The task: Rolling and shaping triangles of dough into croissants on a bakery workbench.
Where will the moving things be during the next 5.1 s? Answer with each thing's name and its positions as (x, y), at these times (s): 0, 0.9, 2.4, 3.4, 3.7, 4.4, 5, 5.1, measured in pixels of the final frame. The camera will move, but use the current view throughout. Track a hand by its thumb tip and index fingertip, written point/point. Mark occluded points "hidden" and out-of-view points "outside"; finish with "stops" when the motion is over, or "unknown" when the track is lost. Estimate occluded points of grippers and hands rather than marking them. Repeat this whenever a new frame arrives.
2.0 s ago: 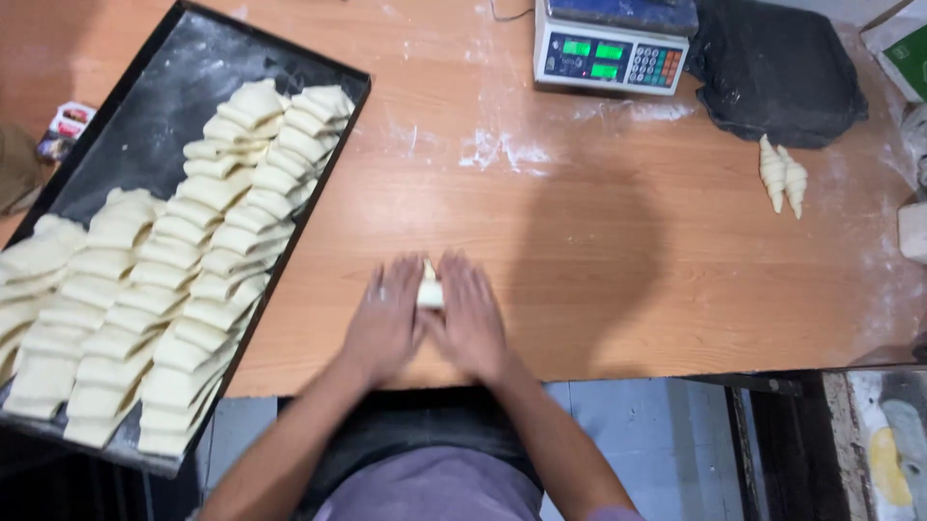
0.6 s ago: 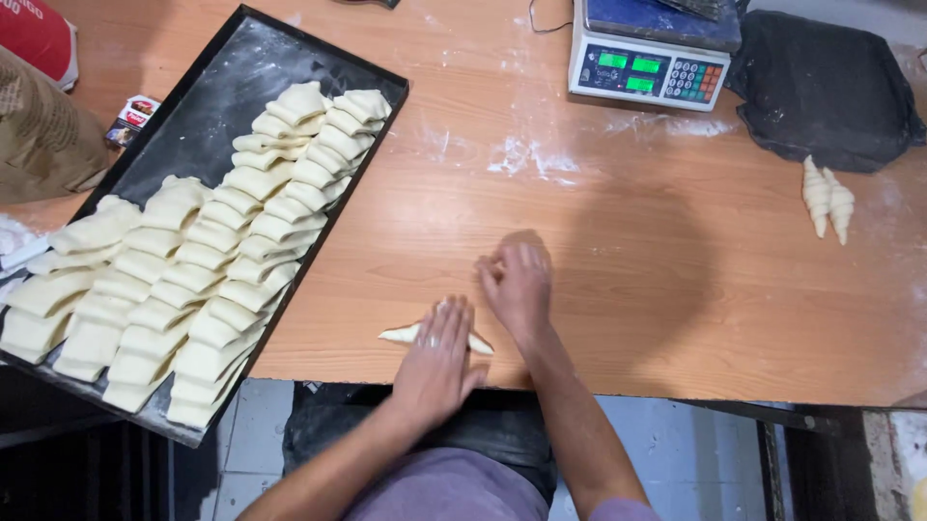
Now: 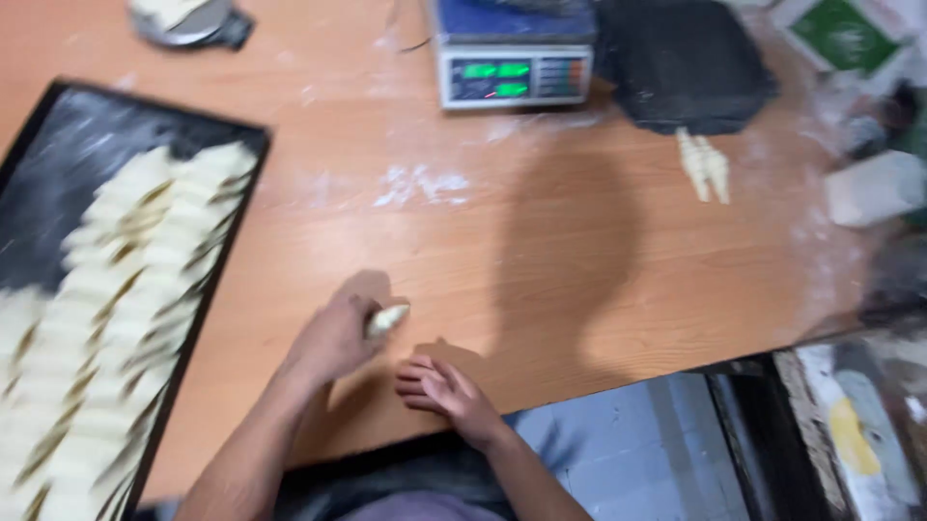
croissant dough piece: (380, 323) (648, 168) stops
croissant dough piece: (225, 161) (225, 161) (326, 364) (358, 384) (352, 379) (306, 352) (376, 358) (365, 353)
left hand: (384, 338)/(380, 313) (466, 283)/(446, 238) (216, 434)/(253, 385) (294, 435)/(310, 402) (323, 407)/(303, 406) (134, 362)/(155, 373) outside/(268, 479) outside/(258, 468)
right hand: (426, 377)/(411, 363) (501, 173)/(500, 156) (245, 475)/(226, 460) (430, 333)/(420, 321) (328, 425)/(320, 416) (459, 362)/(461, 359) (338, 484)/(327, 457) (338, 480)/(327, 438)

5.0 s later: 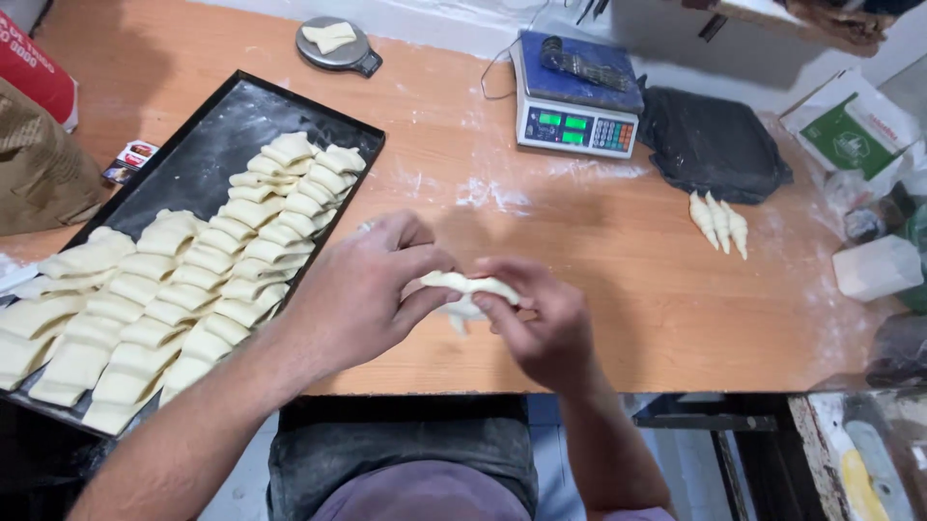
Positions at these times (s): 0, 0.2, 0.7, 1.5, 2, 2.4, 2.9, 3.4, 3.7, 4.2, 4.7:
croissant dough piece: (463, 292) (459, 285) (473, 197) (433, 290) (437, 290) (435, 323) (435, 288) (434, 314) (435, 309) (438, 322) (439, 333)
left hand: (448, 304)/(455, 263) (473, 263)/(482, 221) (452, 184)/(463, 167) (428, 325)/(424, 283) (435, 370)/(428, 318) (428, 357)/(427, 337) (433, 321)/(418, 273) (433, 379)/(430, 340) (429, 327)/(418, 275) (432, 370)/(425, 314) (424, 363)/(431, 332)
right hand: (480, 299)/(484, 271) (505, 266)/(508, 232) (497, 193)/(499, 173) (433, 314)/(451, 270) (428, 367)/(442, 314) (448, 349)/(446, 328) (429, 305)/(448, 263) (427, 389)/(439, 334) (430, 331)/(441, 285) (431, 358)/(449, 303) (448, 347)/(448, 323)

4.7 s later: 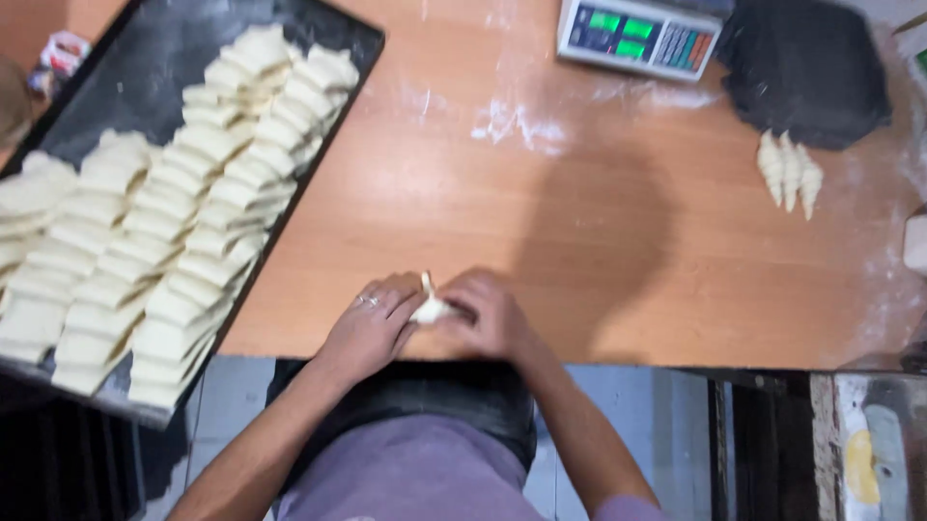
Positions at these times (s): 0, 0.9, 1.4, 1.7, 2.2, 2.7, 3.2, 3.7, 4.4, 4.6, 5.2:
croissant dough piece: (432, 308) (463, 227) (683, 182) (740, 140) (736, 180) stops
croissant dough piece: (327, 68) (327, 68) (327, 68) (327, 68) (327, 68) (336, 48) (354, 244) (391, 275) (422, 304) (404, 349) (379, 268)
left hand: (413, 340)/(424, 306) (452, 243)/(445, 220) (520, 210)/(504, 159) (523, 208)/(513, 160) (466, 203)/(460, 177) (328, 217)/(315, 208) (296, 243)/(356, 237) (358, 276)/(382, 268) (439, 292)/(420, 300) (452, 310)/(415, 305) (302, 189)/(295, 224)
right hand: (441, 326)/(443, 298) (502, 328)/(503, 320) (669, 192)/(687, 189) (731, 165)/(758, 141) (419, 101)/(404, 79) (322, 42)/(343, 11) (350, 280)/(331, 257) (423, 271)/(415, 268) (474, 308)/(461, 267) (419, 330)/(396, 315) (533, 316)/(533, 333)

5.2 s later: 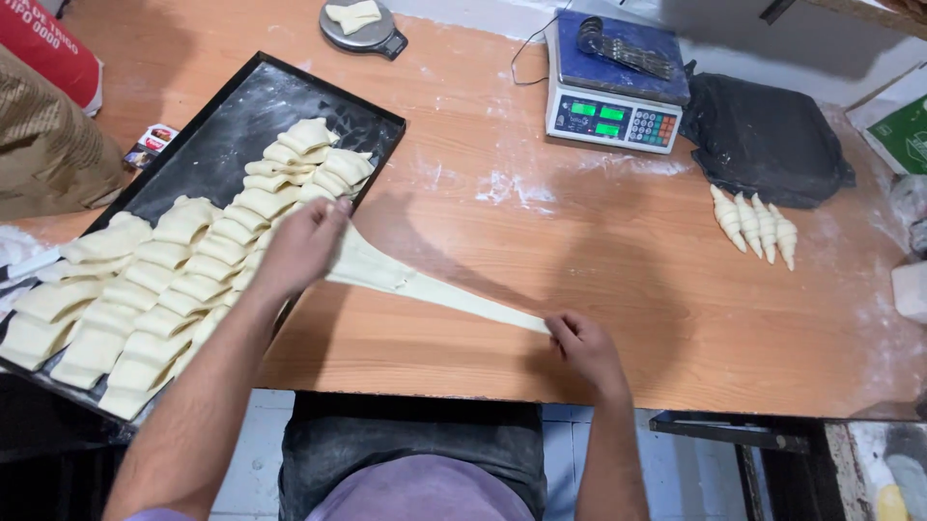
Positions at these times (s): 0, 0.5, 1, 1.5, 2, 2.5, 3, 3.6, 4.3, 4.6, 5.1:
croissant dough piece: (406, 281) (467, 296) (482, 222) (438, 294) (440, 288) (449, 295) (446, 314) (443, 330) (440, 338) (445, 321) (442, 338)
left hand: (347, 204)/(338, 236) (446, 309)/(444, 276) (478, 198)/(488, 178) (413, 346)/(426, 315) (428, 318)/(436, 298) (438, 327)/(439, 279) (423, 349)/(431, 312) (432, 344)/(434, 318) (429, 350)/(432, 324) (444, 364)/(437, 301) (427, 349)/(431, 319)
right hand: (546, 323)/(547, 341) (481, 307)/(481, 274) (517, 204)/(516, 182) (464, 344)/(450, 325) (444, 318)/(454, 297) (438, 331)/(461, 280) (451, 347)/(457, 309) (452, 341)/(454, 319) (445, 350)/(454, 326) (425, 371)/(449, 317) (446, 351)/(452, 326)

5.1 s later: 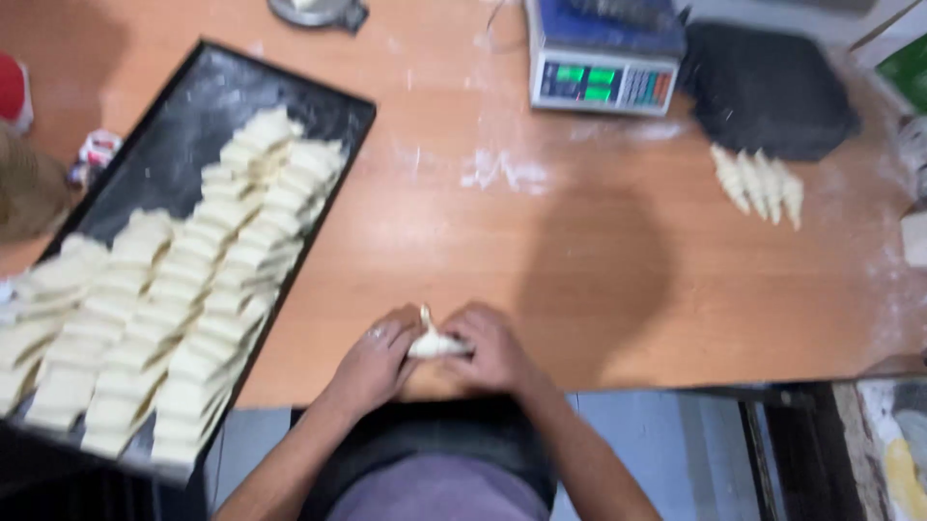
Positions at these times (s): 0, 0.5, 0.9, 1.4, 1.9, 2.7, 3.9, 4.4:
croissant dough piece: (433, 344) (424, 317) (458, 258) (614, 191) (697, 177) stops
croissant dough piece: (316, 158) (316, 158) (316, 158) (316, 158) (316, 158) (344, 149) (426, 325) (389, 323)
left hand: (418, 359)/(420, 327) (474, 312)/(435, 263) (451, 273)/(448, 246) (497, 241)/(485, 204) (499, 245)/(491, 210) (349, 270)/(349, 266) (422, 312)/(427, 315) (369, 289)/(357, 273)
right hand: (438, 361)/(442, 334) (483, 275)/(495, 275) (514, 343)/(513, 332) (604, 193)/(610, 198) (545, 120)/(546, 109) (338, 135)/(340, 110) (475, 297)/(464, 284) (432, 353)/(439, 365)

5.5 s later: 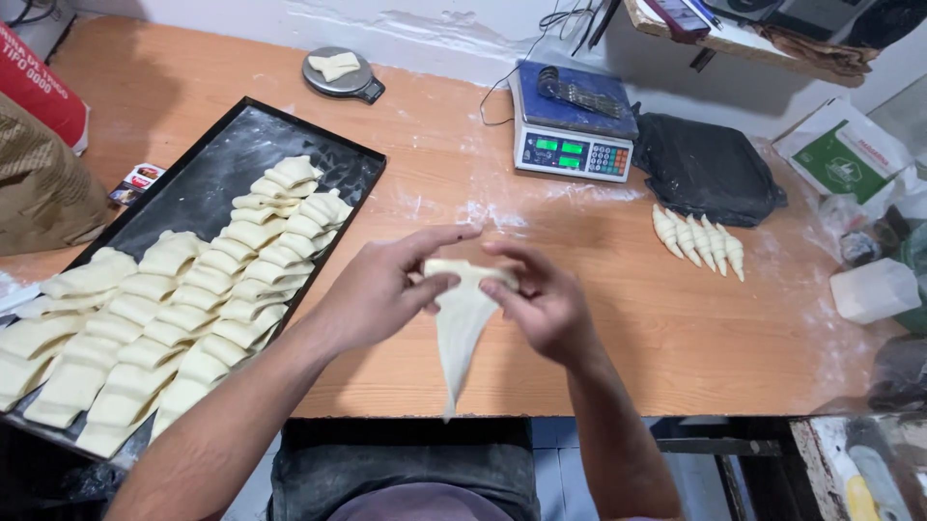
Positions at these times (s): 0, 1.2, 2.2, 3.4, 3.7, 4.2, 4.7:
croissant dough piece: (463, 304) (434, 300) (436, 324) (440, 311) (438, 336) (446, 345) (437, 346)
left hand: (458, 287)/(474, 235) (424, 334)/(423, 298) (422, 368)/(428, 342) (433, 326)/(430, 294) (426, 368)/(424, 330) (439, 356)/(442, 328) (479, 363)/(460, 315)
right hand: (489, 287)/(489, 253) (434, 327)/(447, 290) (442, 355)/(446, 326) (437, 331)/(449, 299) (444, 363)/(450, 329) (448, 361)/(453, 336) (480, 294)/(497, 292)

